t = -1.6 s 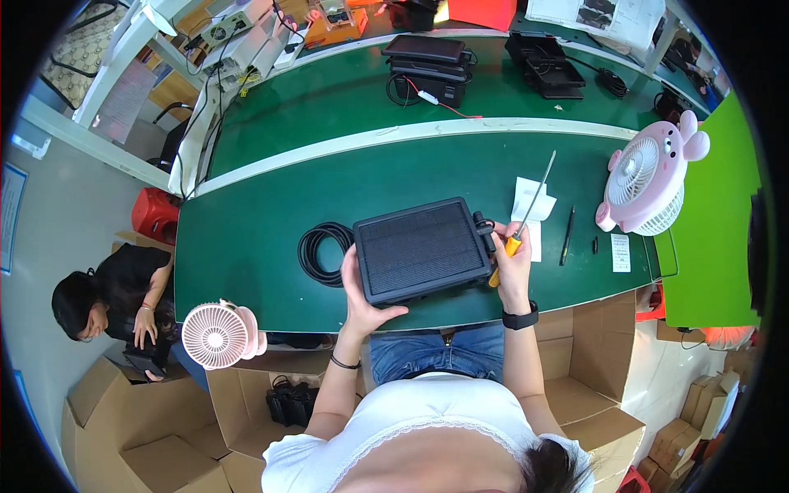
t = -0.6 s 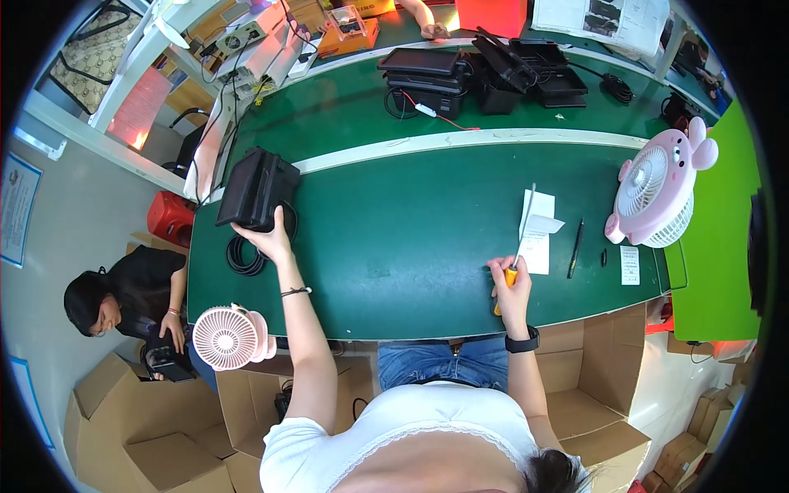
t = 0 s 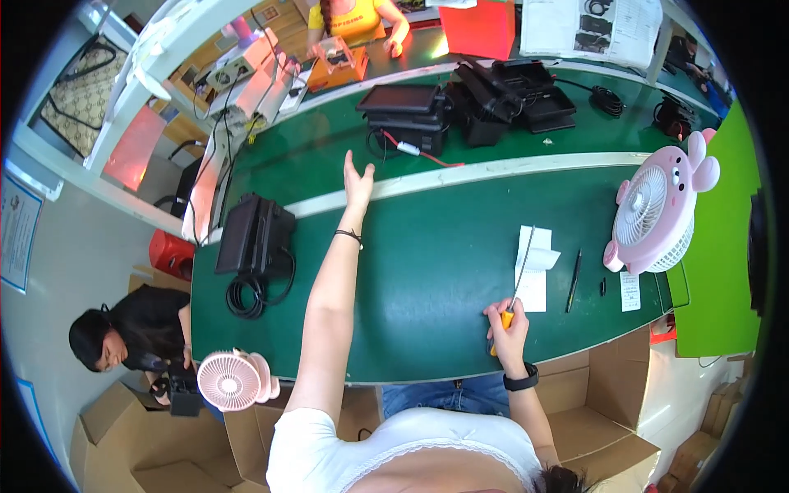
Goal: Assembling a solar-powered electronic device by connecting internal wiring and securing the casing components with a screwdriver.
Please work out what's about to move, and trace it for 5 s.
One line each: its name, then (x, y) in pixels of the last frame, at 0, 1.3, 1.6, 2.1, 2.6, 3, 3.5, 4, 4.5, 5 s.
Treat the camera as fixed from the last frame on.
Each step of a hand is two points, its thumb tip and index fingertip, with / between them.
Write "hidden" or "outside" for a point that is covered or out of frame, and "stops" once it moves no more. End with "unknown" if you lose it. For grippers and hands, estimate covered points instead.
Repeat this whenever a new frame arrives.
black solar panel case: (406, 118) (394, 326) (396, 328) (398, 295) (403, 298) (398, 296) (397, 302) (401, 302) (404, 297) (413, 333)
yellow-handled screwdriver: (508, 314) (505, 311) (499, 313) (498, 319) (497, 318) (496, 316) (462, 288) (487, 289) (490, 291) (503, 274)
coiled black cable: hidden hidden hidden (428, 308) (358, 293) (312, 309) stops
left hand: (370, 165)/(349, 151) (410, 363)/(404, 363) (406, 362)/(397, 365) (417, 300)/(378, 266) (341, 304)/(322, 286) (364, 339)/(365, 319) (393, 343)/(415, 334) (393, 322)/(385, 310) (432, 319)/(415, 300) (430, 378)/(415, 354)
right hand: (491, 306)/(499, 310) (481, 305)/(497, 302) (475, 310)/(489, 309) (470, 314)/(488, 314) (474, 312)/(488, 312) (470, 312)/(488, 314) (460, 293)/(461, 291) (462, 290)/(481, 288) (461, 289)/(483, 293) (478, 271)/(496, 275)

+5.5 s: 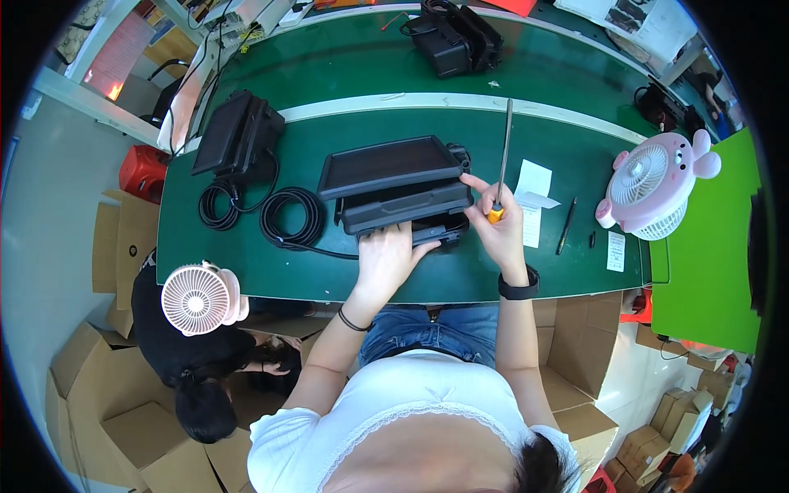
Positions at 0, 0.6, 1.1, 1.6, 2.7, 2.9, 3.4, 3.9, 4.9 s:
black solar panel case: (399, 191) (401, 190) (399, 186) (399, 182) (398, 177) (400, 176) (399, 179) (392, 196) (377, 203)
yellow-handled screwdriver: (497, 210) (500, 201) (493, 200) (487, 191) (483, 149) (484, 151) (486, 171) (482, 188) (457, 227)
left hand: (435, 244)/(406, 213) (442, 237)/(419, 199) (394, 264)/(401, 265) (375, 233)/(360, 225) (383, 230)/(364, 216) (390, 231)/(369, 215) (449, 238)/(442, 201) (451, 254)/(423, 220) (389, 237)/(362, 253)
right hand: (468, 206)/(490, 209) (469, 203)/(491, 200) (464, 191)/(485, 196) (455, 178)/(481, 190) (455, 134)/(474, 146) (456, 137)/(475, 149) (458, 162)/(477, 167) (446, 191)/(475, 186) (424, 242)/(449, 228)

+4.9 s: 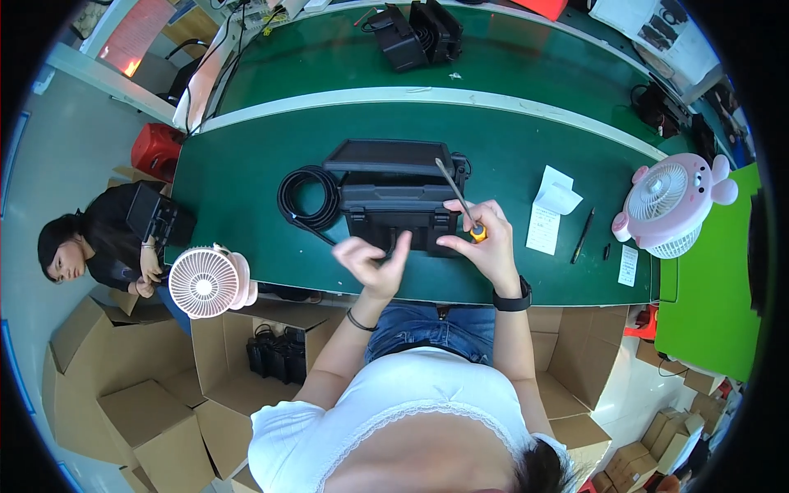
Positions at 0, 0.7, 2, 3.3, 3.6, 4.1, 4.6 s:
black solar panel case: (397, 197) (402, 197) (403, 197) (404, 195) (406, 197) (405, 196) (409, 210)
yellow-handled screwdriver: (476, 228) (480, 229) (483, 219) (487, 221) (484, 223) (490, 216) (502, 200)
left hand: (406, 232)/(378, 247) (359, 210)/(350, 194) (377, 215)/(342, 173) (386, 228)/(342, 181) (386, 225)/(342, 180) (383, 225)/(343, 180) (385, 233)/(352, 189)
right hand: (441, 240)/(468, 228) (445, 231)/(474, 229) (447, 213)/(471, 216) (452, 221)/(482, 215) (451, 220)/(481, 215) (457, 212)/(489, 211) (478, 183)/(496, 193)

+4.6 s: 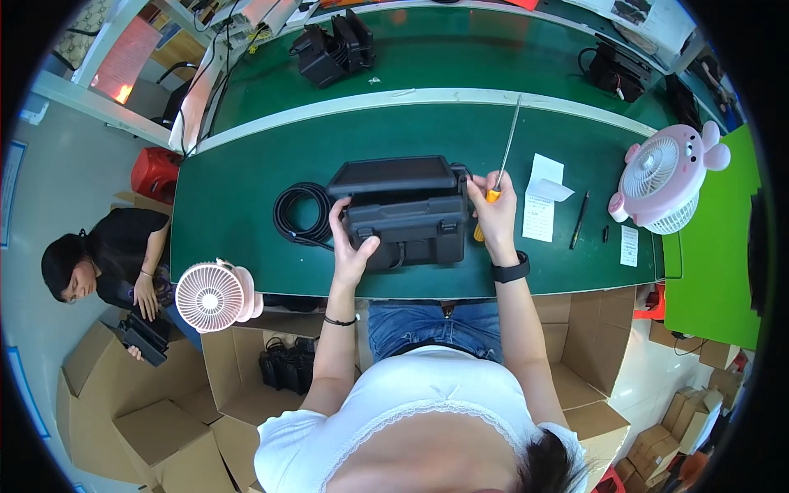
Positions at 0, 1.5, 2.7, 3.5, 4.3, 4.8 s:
black solar panel case: (402, 212) (378, 187) (369, 190) (371, 188) (258, 156) (211, 176)
black solar panel case: (333, 48) (333, 48) (333, 48) (333, 48) (333, 48) (262, 56)
yellow-handled screwdriver: (493, 194) (442, 255) (433, 263) (433, 283) (496, 245) (484, 238)
coiled black cable: (303, 213) (303, 213) (303, 213) (303, 213) (291, 233) (273, 221)
left hand: (380, 236)/(345, 196) (379, 174)/(376, 161) (361, 168)/(366, 159) (368, 170)/(370, 161) (267, 141)/(249, 132) (291, 83)/(269, 75)
right hand: (468, 179)/(486, 187) (449, 255)/(445, 250) (442, 273)/(444, 272) (428, 268)/(414, 279) (498, 222)/(483, 228) (486, 226)/(472, 231)

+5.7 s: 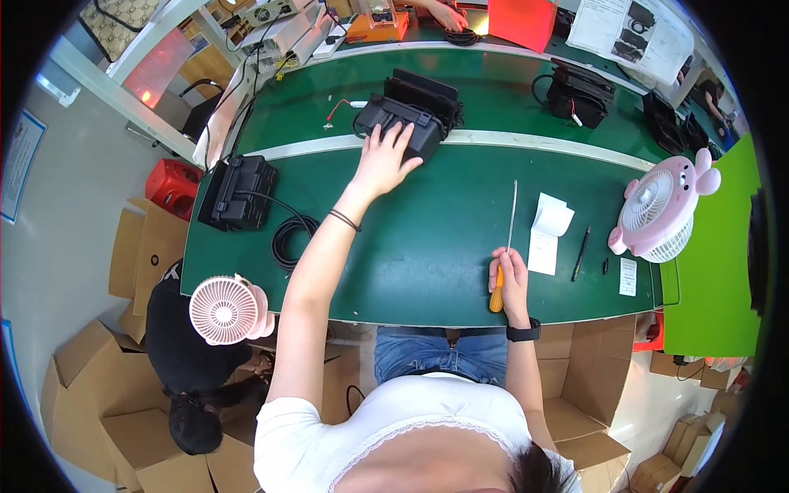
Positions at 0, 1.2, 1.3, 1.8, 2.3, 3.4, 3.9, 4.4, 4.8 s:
black solar panel case: (408, 116) (433, 235) (432, 236) (453, 242) (454, 241) (433, 252) (436, 263) (441, 246) (436, 258)
yellow-handled screwdriver: (502, 269) (505, 277) (506, 278) (512, 299) (512, 300) (524, 270) (513, 236) (523, 262) (517, 293)
coiled black cable: hidden (445, 251) (445, 251) (351, 194) (350, 202) stops
left hand: (418, 156)/(411, 126) (440, 275)/(440, 252) (438, 259)/(443, 229) (345, 220)/(322, 202) (387, 286)/(384, 269) (427, 317)/(422, 300) (422, 329)/(406, 316) (432, 297)/(417, 269) (430, 309)/(387, 282)
right hand: (504, 252)/(492, 254) (488, 271)/(498, 260) (489, 273)/(499, 262) (503, 294)/(512, 270) (503, 295)/(514, 270) (511, 257)/(518, 257) (488, 230)/(509, 229) (496, 258)/(523, 255) (489, 296)/(518, 286)

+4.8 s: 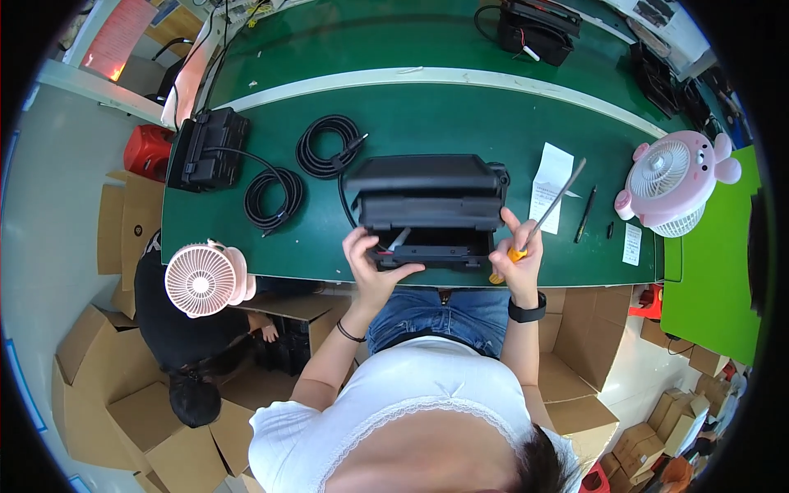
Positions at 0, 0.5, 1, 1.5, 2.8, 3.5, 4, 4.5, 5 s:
black solar panel case: (428, 211) (425, 205) (426, 195) (427, 191) (425, 186) (425, 169) (427, 150) stops
yellow-handled screwdriver: (518, 251) (514, 248) (505, 240) (505, 233) (509, 208) (509, 197) (500, 243) (484, 231) (474, 233)
left hand: (421, 263)/(373, 235) (417, 262)/(366, 239) (406, 232)/(372, 211) (402, 224)/(371, 195) (388, 192)/(357, 157) (410, 177)/(378, 134) (442, 143)/(435, 123) (404, 145)/(399, 123) (412, 154)/(404, 129)
right hand: (486, 253)/(520, 244) (481, 253)/(515, 242) (467, 241)/(503, 237) (469, 230)/(504, 230) (471, 196)/(499, 198) (486, 177)/(499, 185) (501, 245)/(499, 221) (487, 241)/(484, 215) (475, 240)/(467, 216)

